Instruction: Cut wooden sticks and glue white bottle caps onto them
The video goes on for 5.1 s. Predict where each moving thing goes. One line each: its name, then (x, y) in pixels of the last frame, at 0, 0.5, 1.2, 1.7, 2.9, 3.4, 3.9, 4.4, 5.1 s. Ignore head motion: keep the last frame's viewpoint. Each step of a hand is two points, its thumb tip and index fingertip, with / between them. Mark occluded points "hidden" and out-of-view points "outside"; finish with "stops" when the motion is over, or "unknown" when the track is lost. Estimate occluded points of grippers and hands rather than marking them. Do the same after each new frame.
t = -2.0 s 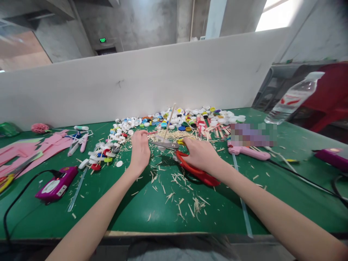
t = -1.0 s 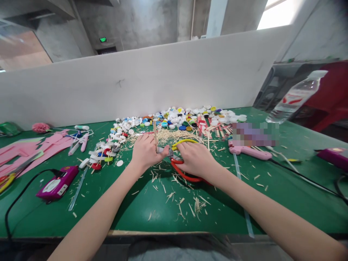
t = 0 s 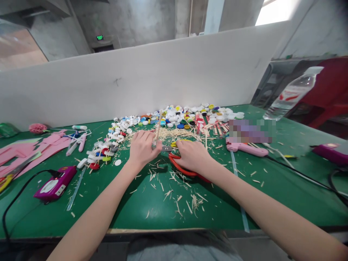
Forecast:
scissors with red and yellow handles: (172, 149) (174, 141) (173, 144) (174, 145) (171, 149) (174, 145) (174, 146) (175, 145) (173, 150)
long wooden stick: (158, 131) (175, 115) (172, 121) (171, 121) (162, 129) (175, 127) (173, 120) (174, 120) (159, 132)
white bottle cap: hidden (158, 136) (157, 141) (158, 143) hidden (158, 140) (158, 144) (160, 146) hidden
left hand: (159, 141)/(156, 140) (162, 138)/(162, 135) (160, 143)/(159, 148) (148, 138)/(155, 136) (162, 142)/(158, 139) (161, 141)/(163, 141) (162, 145)/(164, 150) (161, 143)/(163, 148) (166, 144)/(156, 147)

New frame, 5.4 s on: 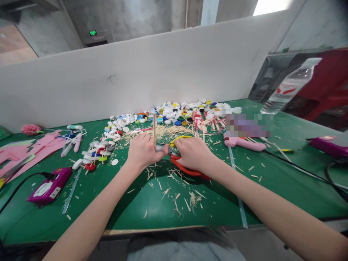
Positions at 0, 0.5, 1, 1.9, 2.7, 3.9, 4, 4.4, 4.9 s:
scissors with red and yellow handles: (171, 149) (170, 148) (174, 139) (171, 144) (170, 149) (173, 137) (172, 138) (175, 135) (181, 140)
long wooden stick: (154, 131) (154, 128) (173, 112) (170, 119) (155, 129) (174, 109) (175, 111) (157, 110) (164, 126)
white bottle cap: hidden hidden (157, 137) (157, 143) hidden (156, 136) (156, 136) (137, 131) (147, 134)
left hand: (167, 145)/(154, 147) (158, 140)/(154, 146) (162, 137)/(160, 133) (161, 143)/(162, 147) (161, 142)/(155, 144) (162, 137)/(161, 136) (161, 137)/(158, 133) (143, 131)/(141, 128) (150, 133)/(150, 130)
right hand: (176, 154)/(177, 149) (174, 153)/(178, 149) (170, 147)/(179, 146) (172, 148)/(181, 153) (175, 153)/(176, 150) (169, 151)/(176, 142) (169, 154)/(175, 138) (173, 149)/(178, 139) (185, 148)/(189, 135)

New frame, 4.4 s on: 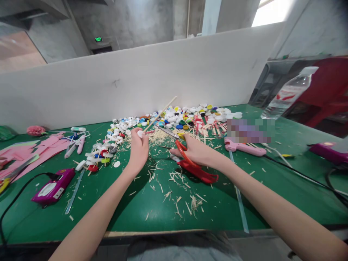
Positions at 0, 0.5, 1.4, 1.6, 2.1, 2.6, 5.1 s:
scissors with red and yellow handles: (177, 138) (183, 144) (187, 145) stops
long wooden stick: (160, 115) (166, 130) (169, 147) (169, 147) (181, 153) (181, 153) hidden
white bottle cap: (140, 134) (150, 137) hidden hidden (160, 149) (167, 150) (188, 152)
left hand: (146, 134)/(144, 132) (152, 137)/(153, 133) (166, 146)/(164, 142) (164, 146)/(163, 142) (168, 150)/(161, 146) (172, 154)/(168, 149) (191, 156)/(189, 150)
right hand: (174, 153)/(179, 143) (187, 152)/(190, 139) (175, 148)/(175, 150) (175, 146)/(176, 149) (202, 128)/(197, 128) (243, 145)/(239, 136) (227, 155)/(229, 161)

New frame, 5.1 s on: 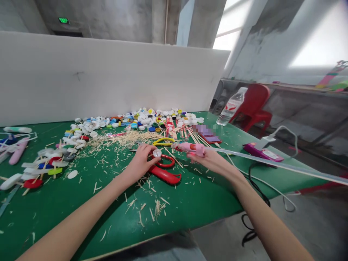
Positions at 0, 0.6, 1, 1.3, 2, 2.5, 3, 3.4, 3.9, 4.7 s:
white bottle cap: (157, 153) (160, 156) (160, 156) (160, 156) (160, 156) (160, 156) (159, 155) (159, 155) (159, 155) (100, 149)
pink hot glue gun: (195, 149) (189, 153) (187, 154) (186, 153) (184, 154) (184, 154) (185, 149) (190, 145) (195, 147) (196, 147)
left hand: (159, 157)/(158, 151) (162, 161)/(162, 153) (162, 161)/(162, 154) (162, 161)/(163, 154) (162, 160)/(162, 155) (162, 161)/(162, 154) (161, 160)/(161, 154) (161, 159)/(161, 153) (161, 159)/(161, 153) (102, 153)/(100, 145)
right hand: (188, 154)/(191, 159) (185, 160)/(187, 167) (184, 160)/(188, 168) (183, 160)/(192, 170) (183, 160)/(196, 170) (183, 160)/(196, 170) (185, 155)/(193, 163) (192, 147)/(195, 146) (200, 150)/(200, 143) (199, 147)/(202, 144)

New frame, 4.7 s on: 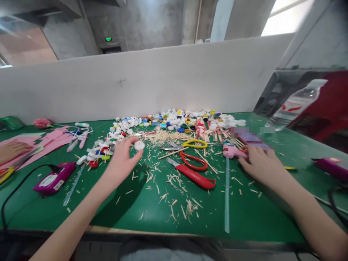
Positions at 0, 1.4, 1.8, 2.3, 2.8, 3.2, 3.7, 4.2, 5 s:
long wooden stick: (172, 154) (172, 154) (172, 154) (179, 152) (164, 143) (163, 145) (162, 143) (162, 147) (164, 149)
white bottle cap: (139, 146) (95, 157) hidden hidden hidden hidden hidden hidden hidden
red utility knife: (194, 175) (194, 175) (194, 175) (194, 175) (186, 168) (182, 166) (176, 155) (172, 155) (173, 152)
left hand: (141, 149)/(139, 142) (104, 159)/(100, 155) (157, 160)/(155, 159) (175, 154)/(175, 155) (165, 142)/(165, 141) (164, 140)/(165, 139) (164, 137)/(166, 138) (165, 138)/(168, 141) (166, 140)/(164, 142)

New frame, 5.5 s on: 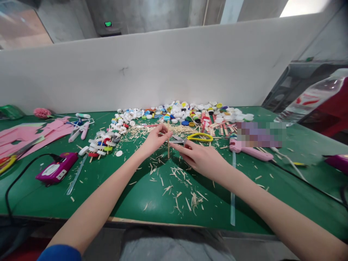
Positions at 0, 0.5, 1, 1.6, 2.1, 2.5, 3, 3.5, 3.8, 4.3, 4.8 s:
long wooden stick: (169, 141) (168, 140) (169, 141) (168, 139) (168, 139) (163, 142) (162, 141) (158, 140) (160, 141) stops
red utility knife: (182, 144) (182, 140) (182, 140) (182, 154) (181, 150) (184, 149) (182, 151) (180, 153) stops
left hand: (173, 132)/(167, 135) (171, 132)/(174, 133) (172, 132)/(176, 134) (171, 131)/(175, 131) (172, 130)/(174, 131) (167, 131)/(166, 134) (166, 133)/(165, 138) (163, 133)/(163, 137) (164, 134)/(165, 137) stops
right hand: (185, 156)/(171, 147) (190, 150)/(175, 142) (188, 151)/(174, 144) (187, 158)/(170, 154) (188, 157)/(174, 150) (184, 160)/(170, 153) (177, 157)/(164, 151) (185, 158)/(164, 153) (184, 159)/(164, 153) stops

